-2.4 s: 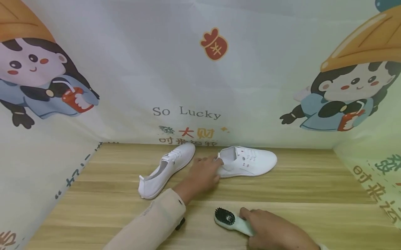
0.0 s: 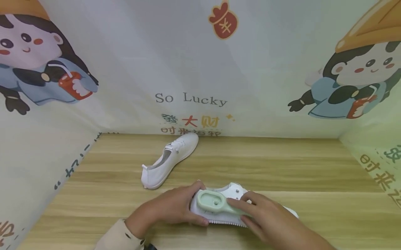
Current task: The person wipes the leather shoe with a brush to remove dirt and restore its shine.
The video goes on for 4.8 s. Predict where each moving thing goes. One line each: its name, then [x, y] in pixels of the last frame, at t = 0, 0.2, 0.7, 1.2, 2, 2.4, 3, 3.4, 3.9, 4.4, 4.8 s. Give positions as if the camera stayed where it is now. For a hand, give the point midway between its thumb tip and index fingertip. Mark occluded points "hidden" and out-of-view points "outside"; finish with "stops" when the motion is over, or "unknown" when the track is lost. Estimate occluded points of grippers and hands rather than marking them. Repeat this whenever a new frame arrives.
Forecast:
pale green shoe brush: [224, 204] [227, 203] [227, 205] [230, 204] [224, 205] [231, 205] [224, 205] [231, 204] [230, 204] [229, 204] [235, 203]
right hand: [226, 206] [230, 204] [228, 205] [231, 206] [228, 208] [234, 208] [227, 208] [235, 207] [233, 206] [233, 207] [239, 204]

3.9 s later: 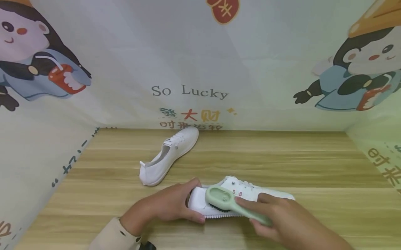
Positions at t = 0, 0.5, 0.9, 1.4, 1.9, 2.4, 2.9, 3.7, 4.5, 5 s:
white leather shoe: [240, 192] [239, 192] [241, 189] [240, 189] [239, 192] [235, 186] [212, 195] [211, 196] [220, 195] [214, 195]
pale green shoe brush: [231, 202] [230, 202] [237, 201] [236, 202] [229, 201] [235, 199] [240, 194] [235, 192] [250, 192] [242, 191]
left hand: [199, 202] [198, 202] [198, 201] [198, 201] [198, 201] [192, 199] [186, 196] stops
right hand: [235, 205] [234, 205] [241, 203] [240, 205] [234, 205] [241, 200] [247, 195] [238, 196] [255, 195] [247, 192]

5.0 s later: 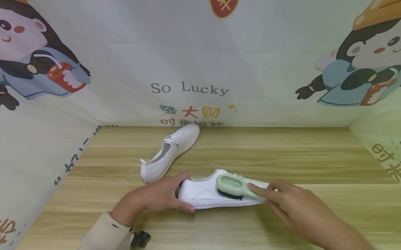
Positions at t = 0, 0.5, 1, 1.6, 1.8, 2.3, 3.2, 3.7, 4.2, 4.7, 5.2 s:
white leather shoe: [214, 192] [220, 192] [217, 192] [220, 192] [223, 191] [219, 193] [226, 193] [219, 194] [224, 192] [227, 190] [226, 183]
pale green shoe brush: [242, 188] [250, 187] [246, 188] [250, 187] [254, 187] [249, 189] [259, 188] [247, 188] [253, 188] [265, 183] [272, 173]
right hand: [247, 189] [256, 188] [250, 185] [246, 182] [249, 182] [243, 184] [253, 184] [243, 185] [249, 184] [259, 180] [266, 176]

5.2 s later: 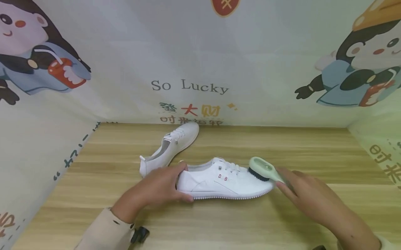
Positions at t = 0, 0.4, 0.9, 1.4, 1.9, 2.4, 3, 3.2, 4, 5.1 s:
pale green shoe brush: [270, 172] [270, 174] [271, 178] [271, 188] [268, 183] [274, 186] [265, 190] [266, 188] [272, 188] [267, 182]
left hand: [187, 185] [184, 184] [188, 177] [183, 185] [185, 186] [184, 186] [185, 188] stops
right hand: [264, 174] [263, 177] [265, 180] [265, 190] [263, 186] [267, 191] [260, 192] [260, 188] [267, 190] [261, 185]

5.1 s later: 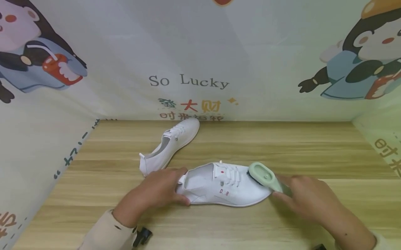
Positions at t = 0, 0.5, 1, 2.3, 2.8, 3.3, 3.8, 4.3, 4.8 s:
white leather shoe: [226, 185] [226, 186] [225, 184] [226, 184] [227, 185] [231, 186] [235, 186] [233, 179] [232, 181]
pale green shoe brush: [269, 179] [275, 188] [269, 183] [270, 178] [274, 172] [275, 164] [276, 162] [275, 164] [274, 167]
left hand: [185, 187] [185, 186] [185, 188] [185, 183] [186, 186] [195, 183] [195, 182] [191, 175] [197, 177]
right hand: [263, 181] [269, 191] [263, 186] [264, 185] [266, 179] [268, 172] stops

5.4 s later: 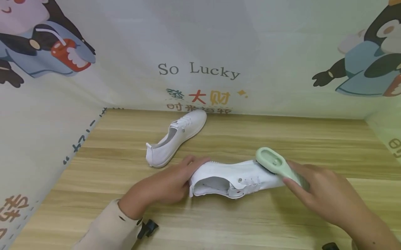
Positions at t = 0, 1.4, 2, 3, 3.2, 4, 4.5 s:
white leather shoe: [237, 177] [230, 192] stops
pale green shoe brush: [280, 165] [247, 175] [235, 172] [225, 173] [223, 173] [238, 173] [245, 172]
right hand: [273, 167] [245, 170] [233, 167] [227, 170] [225, 170] [239, 170] [244, 170]

